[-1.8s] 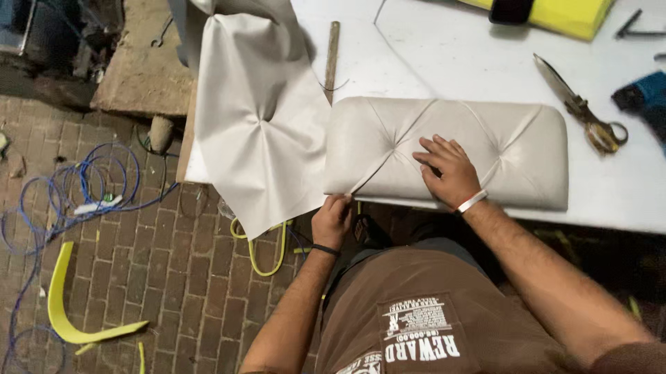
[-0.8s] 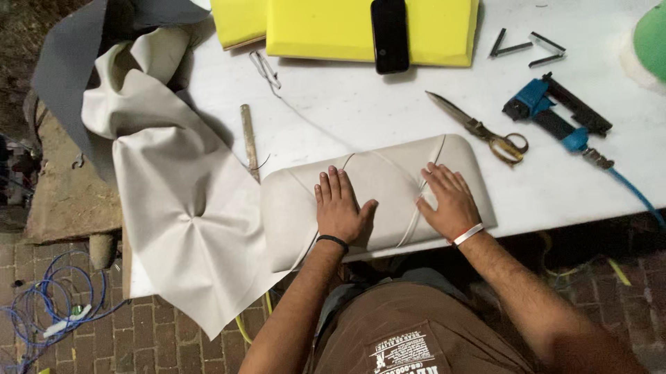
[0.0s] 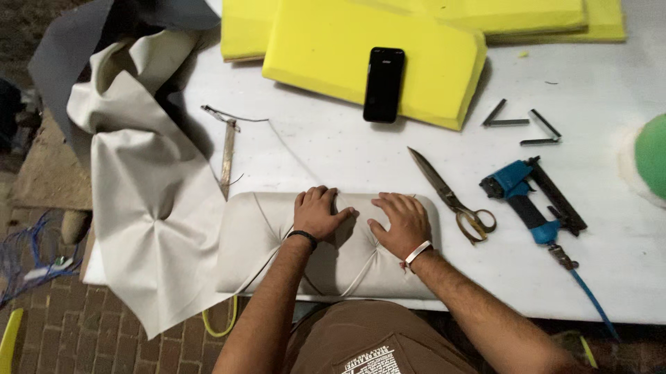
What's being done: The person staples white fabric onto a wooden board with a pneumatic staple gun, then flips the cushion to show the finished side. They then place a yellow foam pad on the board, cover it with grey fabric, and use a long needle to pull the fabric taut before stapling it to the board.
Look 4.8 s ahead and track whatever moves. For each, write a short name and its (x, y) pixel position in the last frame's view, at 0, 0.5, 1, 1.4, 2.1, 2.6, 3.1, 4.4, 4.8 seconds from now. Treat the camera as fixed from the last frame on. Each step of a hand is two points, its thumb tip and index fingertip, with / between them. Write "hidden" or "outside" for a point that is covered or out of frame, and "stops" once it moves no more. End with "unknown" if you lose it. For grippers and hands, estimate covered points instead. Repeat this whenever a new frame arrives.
white tufted cushion: (328, 244) (327, 266) (348, 285) outside outside outside outside hidden hidden
left hand: (351, 213)/(333, 191) (353, 216)/(331, 224) (398, 277)/(367, 257) outside outside outside outside outside/(343, 362) (364, 296)/(357, 279)
right hand: (372, 223)/(375, 203) (402, 245)/(427, 230) outside/(435, 365) outside outside outside outside outside/(435, 362) (440, 219)/(434, 215)

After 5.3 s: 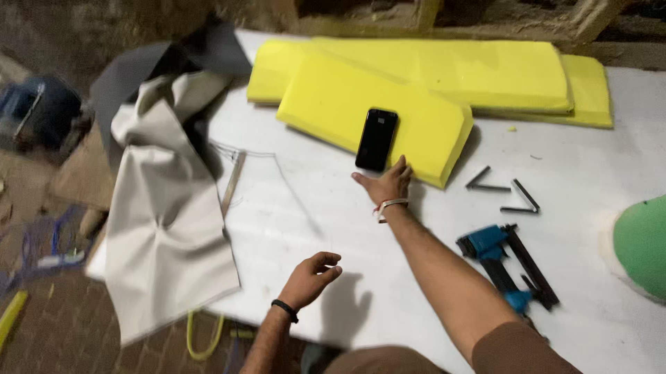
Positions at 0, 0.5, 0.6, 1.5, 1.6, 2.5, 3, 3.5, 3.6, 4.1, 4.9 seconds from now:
black smartphone: (377, 139) (457, 128) (512, 101) (538, 74) stops
short plywood board with yellow foam: (375, 116) (375, 116) (375, 116) (408, 186) (400, 223) (308, 269) (304, 280) (316, 292) (318, 291) (312, 224) (307, 200)
brass-handled scissors: (434, 267) (434, 267) (434, 267) (434, 267) (432, 263) (419, 235) (423, 246) stops
long upholstery needle with thread: (241, 152) (241, 152) (241, 152) (241, 152) (241, 152) (241, 152) (242, 150) (378, 203) (411, 256) (444, 305) (365, 244)
left hand: (339, 269)/(337, 259) (341, 175)/(337, 172) (342, 163)/(342, 168) (358, 193)/(365, 193) (348, 227)/(357, 223) (284, 296)/(292, 298) (307, 302)/(305, 257) (327, 331)/(349, 299) (329, 321)/(353, 297) (319, 220)/(326, 192) (328, 193)/(308, 183)
right hand: (355, 176)/(406, 156) (430, 154)/(464, 145) (483, 131)/(530, 121) (530, 207)/(509, 202) (525, 233)/(499, 223) (406, 216)/(418, 196) (267, 161)/(267, 142) (404, 219)/(402, 210) (426, 260)/(423, 252) (446, 330)/(445, 315) (382, 240)/(384, 226)

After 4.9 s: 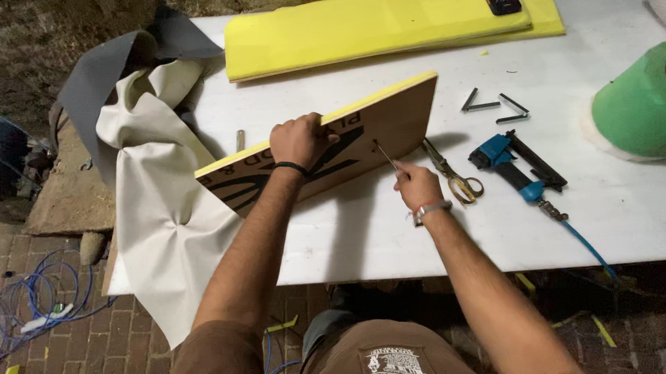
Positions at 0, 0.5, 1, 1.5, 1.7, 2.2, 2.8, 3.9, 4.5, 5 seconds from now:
short plywood board with yellow foam: (323, 148) (326, 139) (328, 143) (351, 203) (337, 231) (332, 224) stops
long upholstery needle with thread: (393, 166) (348, 230) (310, 230) (435, 272) (456, 226) (376, 211) (412, 213) (292, 210) (294, 210) (278, 211)
left hand: (338, 139)/(316, 135) (291, 149)/(280, 134) (295, 145)/(285, 132) (304, 245)/(314, 221) (307, 294)/(312, 268) (296, 236)/(291, 234) (285, 306)/(291, 303) (267, 287)/(260, 280) (257, 273)/(252, 266) (244, 270)/(231, 239)
right hand: (397, 172)/(394, 161) (364, 247)/(358, 234) (313, 218)/(314, 209) (440, 281)/(440, 276) (445, 244)/(447, 236) (383, 211)/(387, 209) (417, 237)/(416, 236) (288, 216)/(289, 208) (292, 213)/(298, 209) (295, 213)/(303, 213)

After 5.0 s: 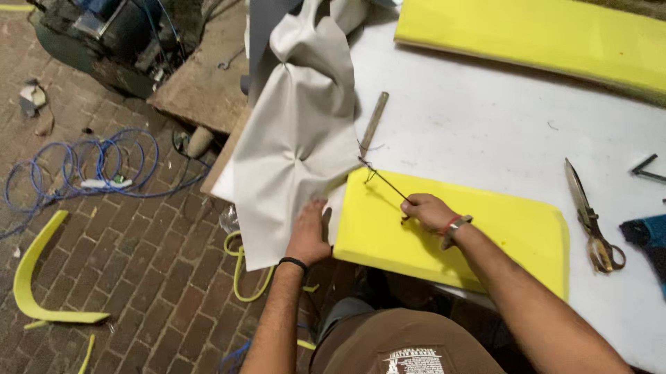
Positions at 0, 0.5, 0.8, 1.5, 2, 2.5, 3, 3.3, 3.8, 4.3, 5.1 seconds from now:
short plywood board with yellow foam: (453, 235) (453, 235) (453, 235) (453, 235) (453, 235) (453, 235) (453, 235) (453, 235) (453, 235) (456, 247) (463, 267)
long upholstery needle with thread: (406, 199) (416, 165) (404, 160) (312, 128) (321, 108) (330, 89) (513, 138) outside outside (657, 227) (601, 249)
white fabric piece with grey backing: (298, 151) (297, 137) (250, 113) (292, 105) outside (356, 36) stops
white fabric piece with grey backing: hidden hidden hidden hidden (302, 66) (327, 31) (343, 64) (443, 148) (463, 165) (488, 238) (512, 233)
crumpled grey-backed fabric piece: hidden hidden hidden hidden (267, 107) (226, 61) (230, 90) (235, 87) stops
left hand: (328, 237)/(329, 201) (284, 214)/(290, 202) (139, 212)/(158, 210) (348, 190)/(353, 178) (292, 122)/(286, 112) (164, 67)/(170, 73) (234, 133)/(206, 103) (335, 191)/(342, 143) (325, 151)/(319, 153) (295, 214)/(286, 203) (431, 267)/(435, 234)
right hand: (400, 204)/(404, 208) (411, 189)/(411, 180) (396, 180)/(395, 174) (315, 148)/(321, 146) (413, 41)/(429, 48) (320, 112)/(353, 105) (451, 52)/(449, 62) outside/(642, 196) (508, 229)/(527, 246) (610, 271)/(631, 264) (605, 261)/(596, 257)

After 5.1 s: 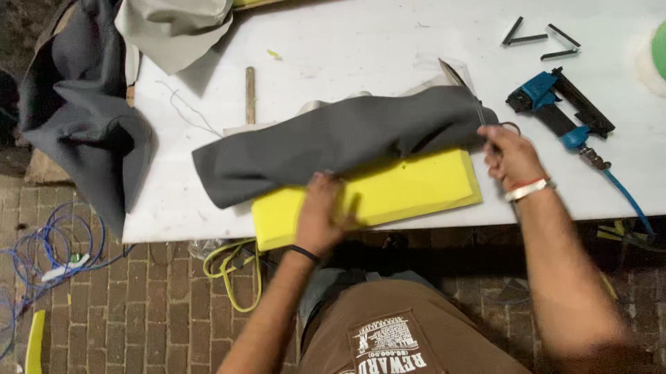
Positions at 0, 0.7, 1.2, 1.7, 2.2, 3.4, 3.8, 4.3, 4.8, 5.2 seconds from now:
short plywood board with yellow foam: (369, 197) (385, 197) (326, 141) (331, 142) (376, 180) (384, 171) stops
long upholstery needle with thread: (484, 125) (509, 148) (425, 171) (423, 170) (394, 151) (381, 127) (389, 125) (397, 131) (397, 131) (393, 143)
white fabric piece with grey backing: (338, 140) (338, 140) (338, 140) (338, 140) (338, 140) (324, 106) (322, 106) (315, 127) (314, 129) (321, 123)
left hand: (349, 209)/(338, 178) (369, 243)/(367, 188) (302, 141)/(304, 123) (307, 150)/(308, 120) (360, 183)/(357, 161) (349, 123)/(362, 118) (351, 123)/(364, 116) (374, 141)/(353, 129) (357, 138)/(356, 140) (360, 128)/(360, 121)
right hand: (490, 135)/(483, 134) (509, 172)/(508, 156) (440, 186)/(434, 176) (437, 187)/(432, 180) (430, 188)/(425, 189) (383, 128)/(373, 126) (383, 130)/(377, 123) (392, 94)/(381, 96) (381, 100)/(371, 103) (388, 143)/(387, 136)

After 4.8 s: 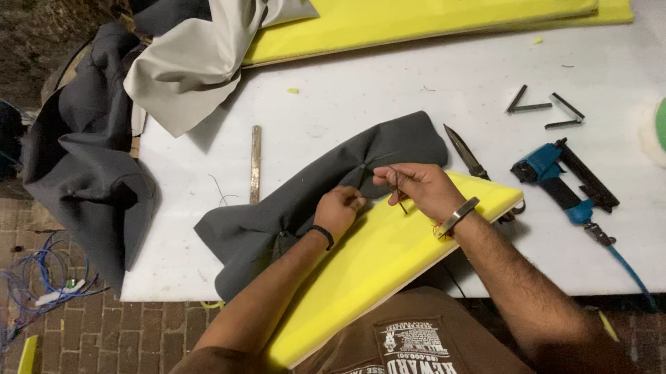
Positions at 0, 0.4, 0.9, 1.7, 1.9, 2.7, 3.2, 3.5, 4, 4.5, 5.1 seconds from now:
short plywood board with yellow foam: (390, 260) (390, 260) (390, 260) (390, 260) (390, 260) (365, 247) (356, 250) (354, 244) (361, 253) (360, 259) (360, 259)
long upholstery needle with thread: (402, 206) (397, 217) (452, 287) hidden hidden (295, 142) (259, 160) (258, 143) (294, 205) (291, 248) (281, 252)
white fabric piece with grey backing: (317, 192) (326, 202) (327, 211) (333, 211) (336, 205) (281, 204) (281, 204) (281, 204) (281, 204) (310, 190) (307, 189)
left hand: (361, 199)/(360, 199) (364, 205)/(364, 195) (376, 214)/(374, 206) (387, 218)/(385, 211) (386, 220)/(386, 206) (285, 341)/(288, 292) (258, 328)/(266, 285) (259, 328)/(266, 283) (269, 331)/(266, 287) (275, 231)/(265, 231) (256, 246)/(254, 251)
right hand: (386, 178)/(376, 176) (392, 223)/(391, 212) (526, 232)/(520, 231) (590, 348)/(588, 350) (663, 301)/(657, 297) (292, 155)/(291, 152) (256, 174)/(253, 173) (261, 177)/(261, 170) (289, 220)/(291, 217) (289, 229)/(291, 232) (279, 246)/(276, 250)

